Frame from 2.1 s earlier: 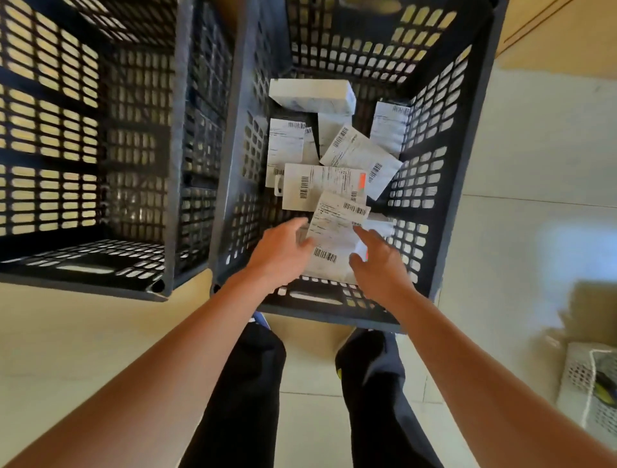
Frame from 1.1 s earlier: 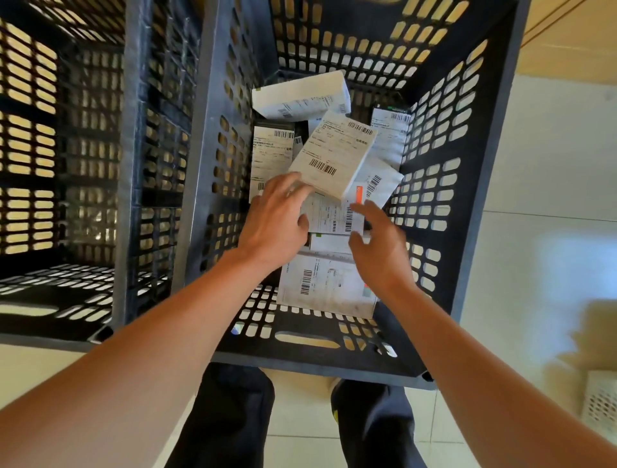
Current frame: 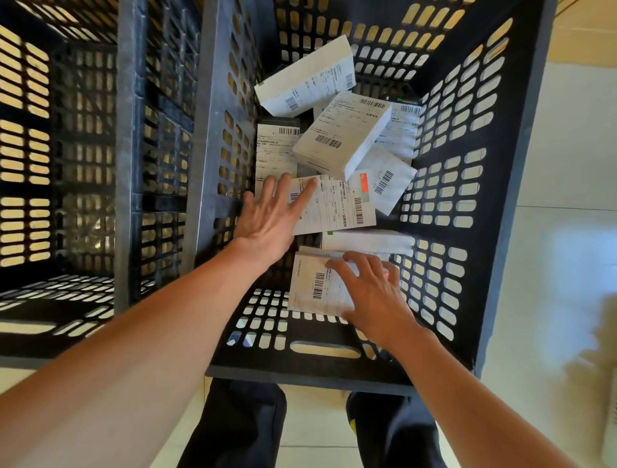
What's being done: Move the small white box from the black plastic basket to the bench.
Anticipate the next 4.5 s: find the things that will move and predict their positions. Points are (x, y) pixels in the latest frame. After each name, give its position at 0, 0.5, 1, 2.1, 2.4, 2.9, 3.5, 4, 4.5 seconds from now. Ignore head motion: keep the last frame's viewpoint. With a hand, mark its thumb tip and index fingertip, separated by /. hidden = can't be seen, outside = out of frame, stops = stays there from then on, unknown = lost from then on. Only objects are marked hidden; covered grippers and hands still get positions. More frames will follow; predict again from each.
white labelled box with orange corner: (330, 203) (316, 194) (326, 168) hidden hidden hidden hidden hidden hidden
white box with hang tab: (330, 285) (334, 278) (386, 270) hidden hidden hidden hidden hidden hidden
left hand: (281, 238)/(308, 175) (297, 242)/(294, 173) (316, 245)/(298, 162) unknown
right hand: (342, 311)/(329, 259) (345, 305)/(333, 243) (358, 317)/(406, 242) unknown

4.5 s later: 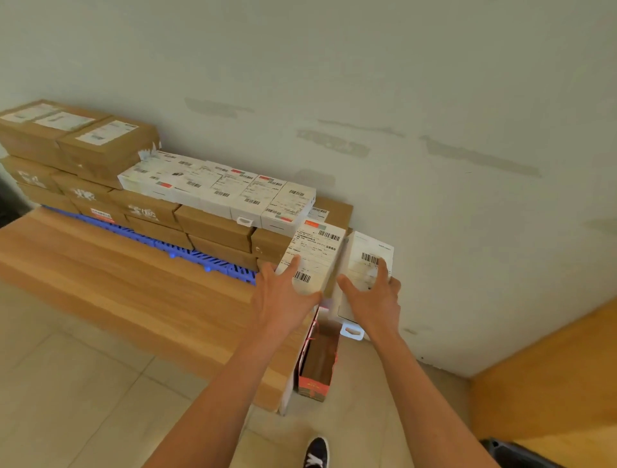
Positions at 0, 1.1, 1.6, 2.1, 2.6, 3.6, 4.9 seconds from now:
white labelled box with orange corner: (311, 256) (326, 211) (323, 210) (318, 209) stops
white box with hang tab: (364, 275) (360, 224) (360, 214) (335, 193) (191, 191) (134, 146) (117, 141)
left hand: (327, 292)/(296, 252) (336, 230)/(315, 211) (327, 223)/(320, 212) (314, 204)/(314, 197) (173, 208)/(186, 191) (125, 159)/(135, 152) (143, 161)/(157, 153)
right hand: (340, 274)/(379, 259) (345, 226)/(373, 220) (344, 216)/(372, 209) (318, 199)/(349, 186) (204, 198)/(219, 179) (130, 177)/(153, 157) (153, 170)/(169, 164)

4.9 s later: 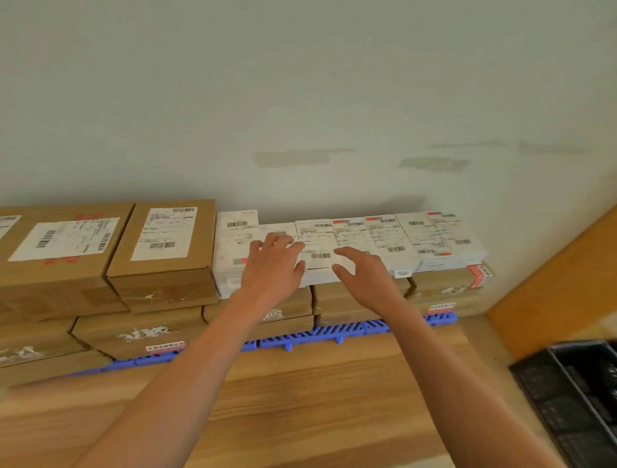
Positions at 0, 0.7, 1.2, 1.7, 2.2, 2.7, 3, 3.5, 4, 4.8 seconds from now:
left hand: (302, 258)/(302, 240) outside outside outside outside outside outside outside outside outside
right hand: (335, 265)/(334, 249) outside outside outside outside outside outside outside outside outside

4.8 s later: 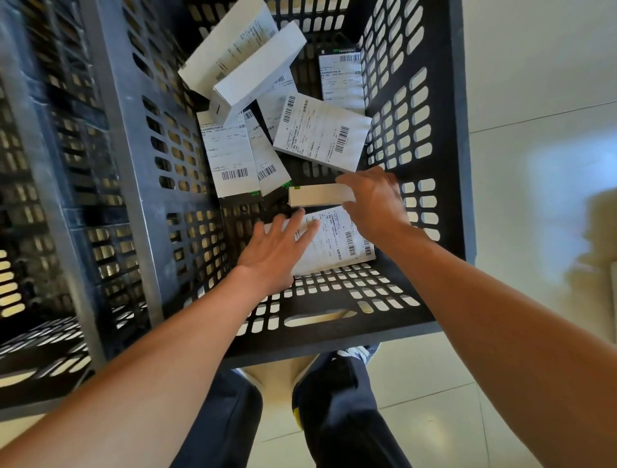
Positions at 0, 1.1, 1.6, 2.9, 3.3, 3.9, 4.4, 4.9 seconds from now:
small white box with shipping label: (320, 240) (268, 210) (261, 205) hidden hidden hidden hidden hidden
slim white box with green mark: (328, 194) (314, 137) (321, 116) hidden hidden hidden hidden hidden
left hand: (285, 267)/(312, 216) (283, 262)/(246, 194) (285, 257)/(240, 187) unknown
right hand: (351, 203)/(339, 179) (312, 178)/(320, 144) (310, 162)/(332, 105) unknown

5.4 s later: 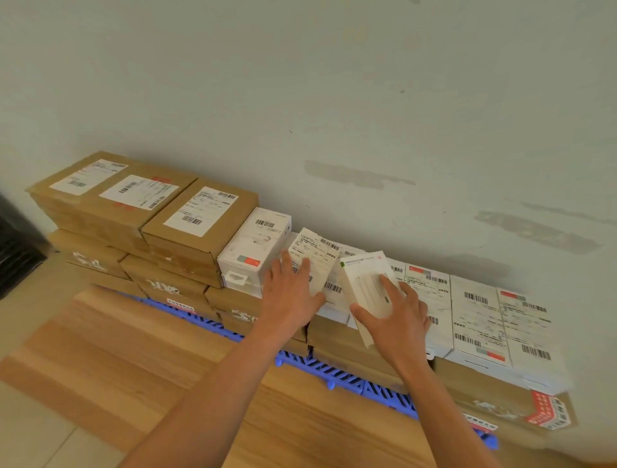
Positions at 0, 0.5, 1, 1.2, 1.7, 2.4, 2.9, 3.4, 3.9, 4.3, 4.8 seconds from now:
small white box with shipping label: (310, 261) (302, 255) (296, 253) stops
slim white box with green mark: (371, 290) (357, 279) (354, 257) (361, 263) (346, 268) (342, 264) stops
left hand: (324, 290)/(304, 255) (317, 273)/(295, 258) (343, 260)/(343, 236) (349, 270)/(351, 246) (335, 296)/(346, 273) (325, 293)/(334, 281) (423, 337)/(428, 322) outside unknown
right hand: (355, 305)/(385, 276) (337, 291)/(364, 265) (363, 265)/(352, 257) (366, 267)/(367, 248) (372, 267)/(366, 258) (353, 280)/(354, 266) (470, 378)/(470, 355) unknown

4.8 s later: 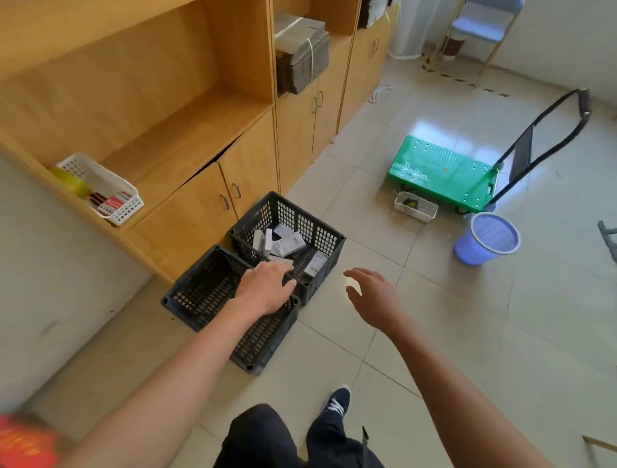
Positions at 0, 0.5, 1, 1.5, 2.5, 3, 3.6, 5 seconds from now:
thick white box with shipping label: (268, 241) (268, 241) (268, 241) (268, 241) (265, 225) (250, 199) (149, 303) hidden
flat white box with barcode label: (289, 244) (289, 244) (289, 244) (289, 244) (288, 220) (282, 183) (205, 226) hidden
left hand: (295, 278)/(293, 264) (275, 231)/(267, 225) (278, 224)/(270, 218) (275, 244)/(271, 236) (268, 233)/(260, 219) (258, 208)/(240, 190) (179, 316)/(132, 300) unknown
right hand: (350, 287)/(346, 273) (326, 236)/(318, 228) (314, 228)/(307, 223) (299, 246)/(287, 238) (289, 229)/(284, 212) (280, 191)/(276, 171) (207, 241)/(181, 205) unknown

